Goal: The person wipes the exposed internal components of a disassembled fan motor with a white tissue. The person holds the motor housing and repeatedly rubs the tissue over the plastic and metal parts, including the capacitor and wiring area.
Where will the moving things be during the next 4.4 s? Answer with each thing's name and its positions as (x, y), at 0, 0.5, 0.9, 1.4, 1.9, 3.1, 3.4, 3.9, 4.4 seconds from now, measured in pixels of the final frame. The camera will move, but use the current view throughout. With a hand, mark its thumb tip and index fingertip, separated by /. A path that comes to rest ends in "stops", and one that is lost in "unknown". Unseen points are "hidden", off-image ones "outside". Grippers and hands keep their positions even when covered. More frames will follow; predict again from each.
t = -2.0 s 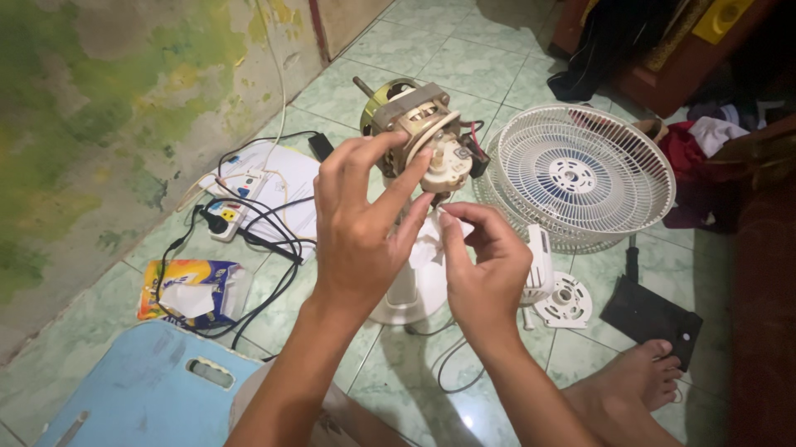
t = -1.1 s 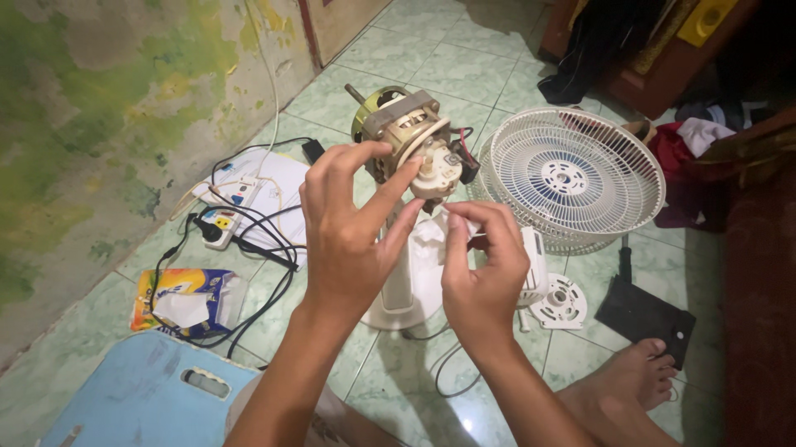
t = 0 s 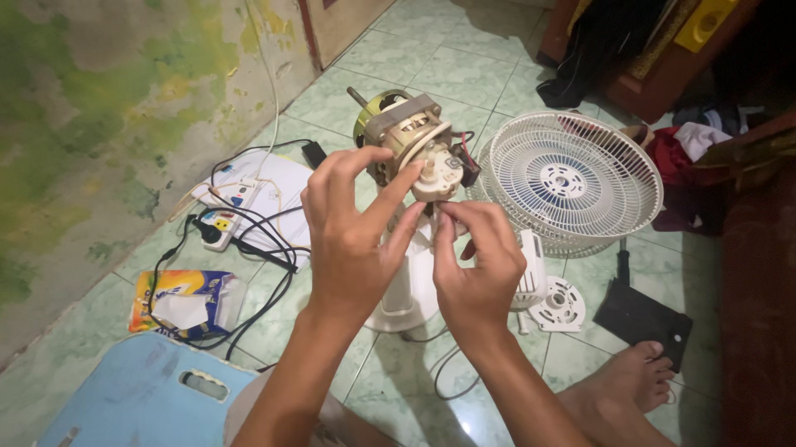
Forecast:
white tissue: (455, 228) (451, 225) (463, 229) (432, 234) (446, 217) (458, 227) (538, 213) (512, 234) (479, 251)
left hand: (420, 212)/(416, 166) (419, 213)/(415, 167) (421, 213)/(417, 167) (418, 212)/(414, 165) (436, 231)/(410, 216) (414, 242)/(408, 230) (481, 301)/(479, 288) (467, 298)/(468, 289) (464, 288)/(461, 285)
right hand: (442, 218)/(444, 205) (438, 221)/(436, 211) (449, 220)/(447, 207) (444, 232)/(440, 210) (464, 212)/(462, 199) (484, 218)/(482, 210) (569, 199)/(567, 189) (536, 221)/(533, 211) (499, 235)/(496, 227)

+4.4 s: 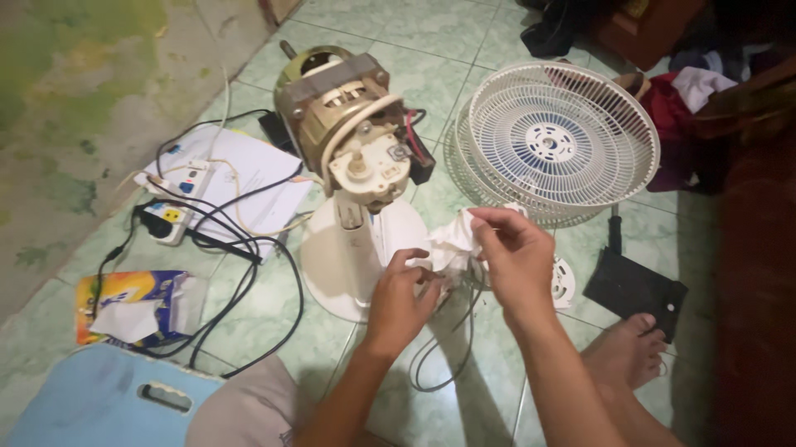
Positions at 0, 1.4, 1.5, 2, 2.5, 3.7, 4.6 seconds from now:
white tissue: (453, 242) (378, 225) (377, 224) (372, 222) (379, 225) (368, 244) (378, 225)
left hand: (439, 282)/(436, 278) (366, 224)/(349, 215) (365, 223)/(351, 217) (358, 222)/(348, 211) (359, 230)/(344, 209) (329, 238)/(334, 211) (365, 237)/(355, 209)
right hand: (474, 222)/(471, 212) (391, 211)/(394, 197) (388, 216)/(392, 203) (379, 235)/(380, 220) (394, 214)/(395, 207) (408, 236)/(399, 222) (396, 227)/(396, 211)

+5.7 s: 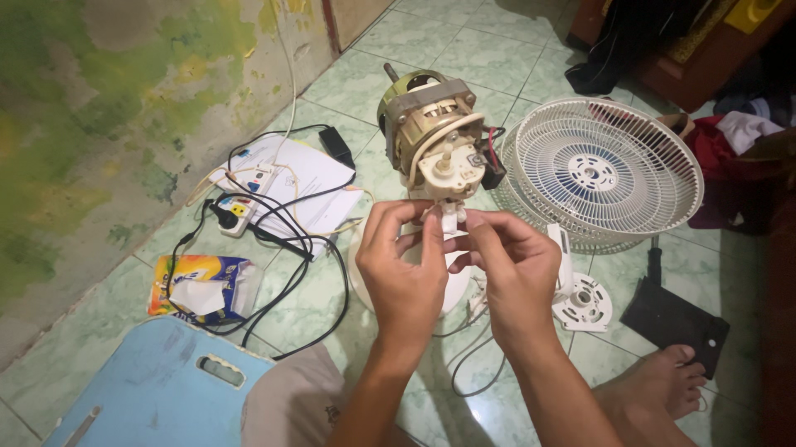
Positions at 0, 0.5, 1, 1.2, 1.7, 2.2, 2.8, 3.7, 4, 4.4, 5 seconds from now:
white tissue: (450, 219) (430, 229) (451, 220) (451, 211) (448, 203) (444, 214) (472, 196) (460, 193) (459, 184) (458, 182) (467, 173)
white fan body with exposed motor: (439, 169) (439, 169) (439, 169) (439, 169) (439, 169) (439, 169) (426, 164) (420, 163) (428, 162) (412, 157) (396, 156)
left hand: (435, 217)/(431, 210) (419, 226)/(416, 220) (442, 226)/(439, 205) (451, 223)/(439, 195) (436, 216)/(432, 203) (430, 224)/(425, 213) (436, 203)/(414, 191) (442, 218)/(343, 139) (445, 205)/(359, 120) (396, 193)/(341, 125) (365, 185)/(341, 149)
right hand: (474, 221)/(461, 218) (445, 239)/(444, 227) (470, 219)/(468, 212) (470, 218)/(467, 205) (459, 213)/(460, 193) (455, 218)/(453, 206) (471, 206)/(486, 186) (461, 199)/(465, 184) (462, 190)/(482, 186) (460, 192)/(476, 185) (470, 184)/(486, 162)

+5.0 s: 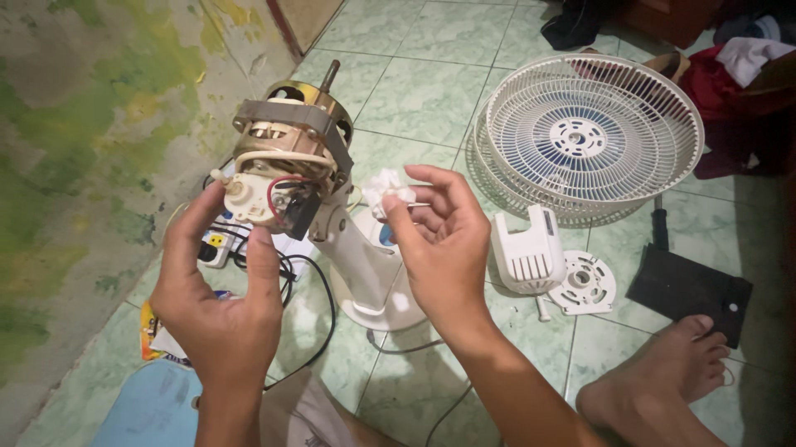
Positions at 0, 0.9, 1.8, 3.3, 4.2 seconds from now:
white tissue: (386, 191) (361, 188) (362, 185) (340, 215) (346, 216)
left hand: (257, 230)/(221, 197) (280, 230)/(232, 202) (277, 226)/(240, 213) (303, 246)/(291, 233) (296, 244)/(287, 233)
right hand: (389, 203)/(407, 174) (362, 178)/(375, 178) (352, 213)/(353, 182) (348, 220)/(343, 198) (345, 230)/(336, 213)

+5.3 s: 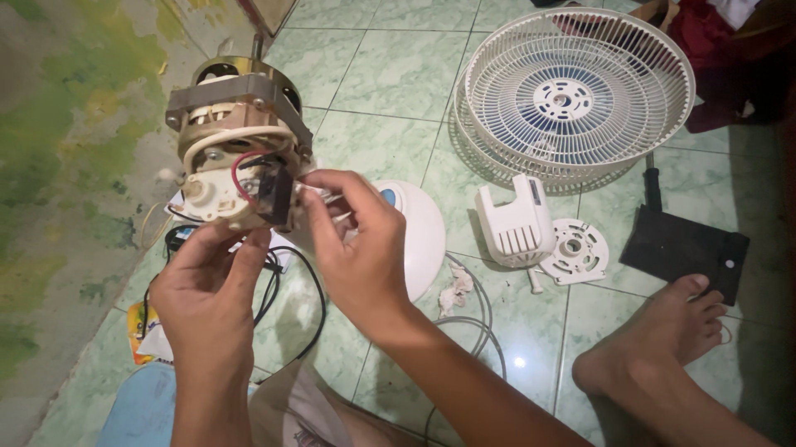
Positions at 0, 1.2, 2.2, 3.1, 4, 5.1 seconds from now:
white tissue: (306, 194) (301, 187) (301, 196) (295, 193) (378, 173) (410, 240)
left hand: (258, 239)/(245, 219) (255, 241)/(247, 233) (244, 213)/(250, 186) (236, 188)/(247, 167) (288, 255)/(308, 249) (390, 246)/(388, 236)
right hand: (311, 198)/(309, 181) (297, 223)/(290, 205) (294, 208)/(304, 185) (288, 202)/(295, 190) (400, 183)/(397, 181) (436, 240)/(439, 238)

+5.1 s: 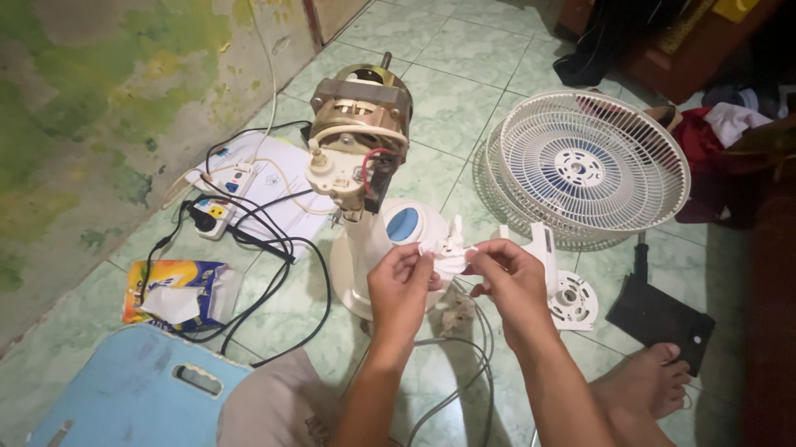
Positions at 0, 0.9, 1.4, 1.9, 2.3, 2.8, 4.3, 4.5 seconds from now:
white tissue: (448, 252) (436, 269) (430, 259) (419, 244) (405, 265) (423, 265) (374, 263) (383, 241)
white fan body with exposed motor: (358, 180) (358, 180) (358, 180) (358, 180) (358, 180) (365, 187) (380, 190) (384, 187)
left hand: (430, 254)/(427, 246) (414, 257)/(421, 247) (393, 260)/(419, 240) (404, 241)/(413, 232) (386, 254)/(390, 253) (378, 282)/(360, 220) (397, 265)/(375, 229) (400, 266)/(375, 229)
right hand: (473, 257)/(474, 256) (466, 253)/(467, 250) (448, 263)/(446, 248) (429, 257)/(430, 242) (401, 285)/(401, 251) (420, 263)/(431, 253) (380, 270)/(374, 256) (389, 248)/(387, 234)

